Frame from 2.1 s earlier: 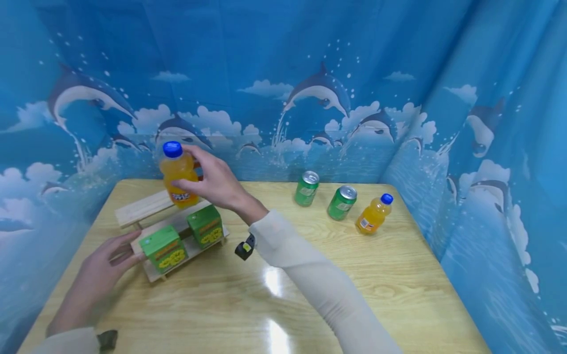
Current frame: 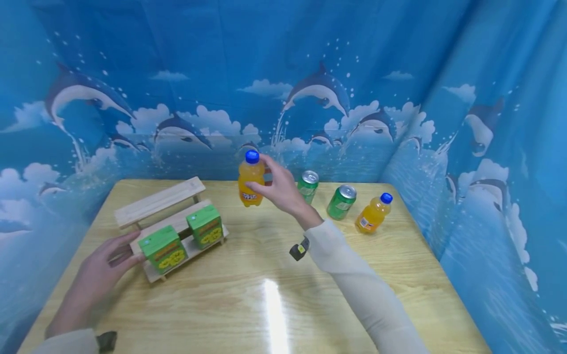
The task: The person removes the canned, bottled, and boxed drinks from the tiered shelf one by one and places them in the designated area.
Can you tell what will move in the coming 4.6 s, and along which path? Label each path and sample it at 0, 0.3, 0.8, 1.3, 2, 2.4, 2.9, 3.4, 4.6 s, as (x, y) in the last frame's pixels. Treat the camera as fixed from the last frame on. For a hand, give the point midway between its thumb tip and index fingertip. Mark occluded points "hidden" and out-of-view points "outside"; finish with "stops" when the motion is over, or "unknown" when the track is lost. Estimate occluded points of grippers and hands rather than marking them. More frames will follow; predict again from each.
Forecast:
orange soda bottle with blue cap: (252, 179) (262, 182) (278, 186) (291, 190) (308, 196) (314, 198) (316, 199) stops
right hand: (249, 170) (258, 173) (275, 177) (289, 181) (308, 188) (313, 189) (316, 191) stops

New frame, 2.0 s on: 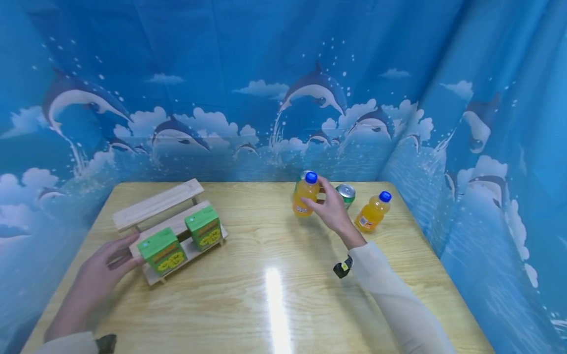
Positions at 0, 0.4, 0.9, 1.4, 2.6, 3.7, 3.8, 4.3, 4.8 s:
orange soda bottle with blue cap: (306, 196) (311, 197) (314, 199) stops
right hand: (306, 188) (312, 189) (315, 190) (316, 193) (318, 190) (313, 175) (313, 174) (306, 169) (291, 168)

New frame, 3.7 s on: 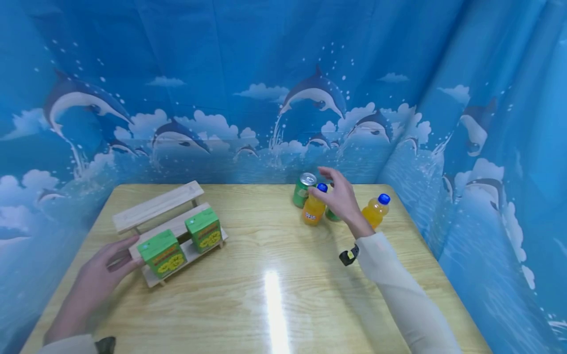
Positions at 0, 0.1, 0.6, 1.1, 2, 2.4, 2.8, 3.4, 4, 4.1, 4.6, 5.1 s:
right hand: (313, 177) (312, 177) (306, 171) (290, 170) (261, 180) (251, 186) (243, 193) (229, 202) (213, 214) (211, 216) (202, 222) (196, 226)

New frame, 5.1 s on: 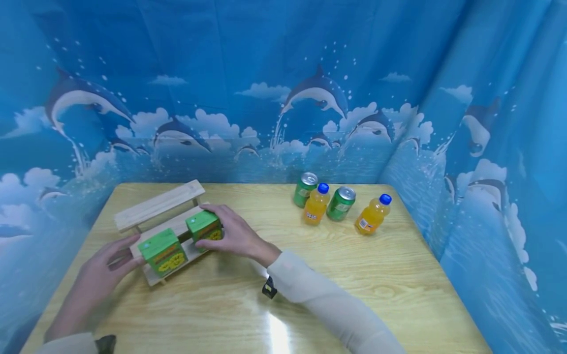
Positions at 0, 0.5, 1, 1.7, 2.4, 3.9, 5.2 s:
green lemon drink carton: (205, 229) (204, 229) (204, 228) (212, 224) (238, 216) (277, 212) (302, 219)
right hand: (197, 225) (195, 225) (196, 222) (205, 218) (231, 210) (271, 204) (297, 211)

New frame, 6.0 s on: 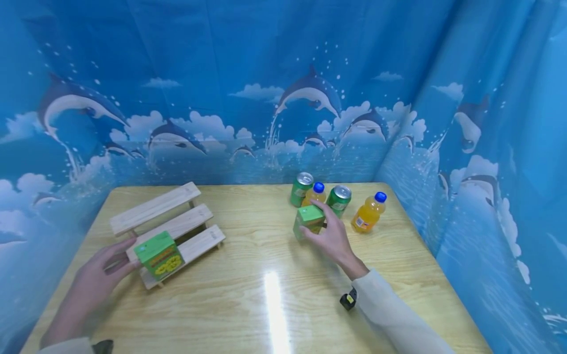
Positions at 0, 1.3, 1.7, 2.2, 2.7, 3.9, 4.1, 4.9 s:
green lemon drink carton: (309, 222) (336, 223) stops
right hand: (305, 214) (333, 214) (337, 215) (339, 215) (339, 215) (339, 216) (339, 214) (337, 199)

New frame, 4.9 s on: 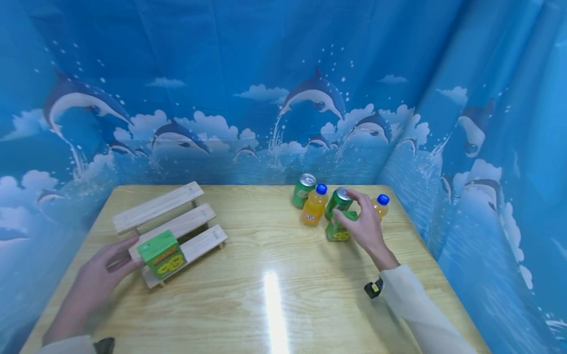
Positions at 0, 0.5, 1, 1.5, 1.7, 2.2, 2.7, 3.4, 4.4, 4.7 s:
right hand: (339, 201) (318, 194) (297, 192) (273, 192) (261, 195) (236, 204) (214, 216) (190, 228) (168, 242) (164, 245)

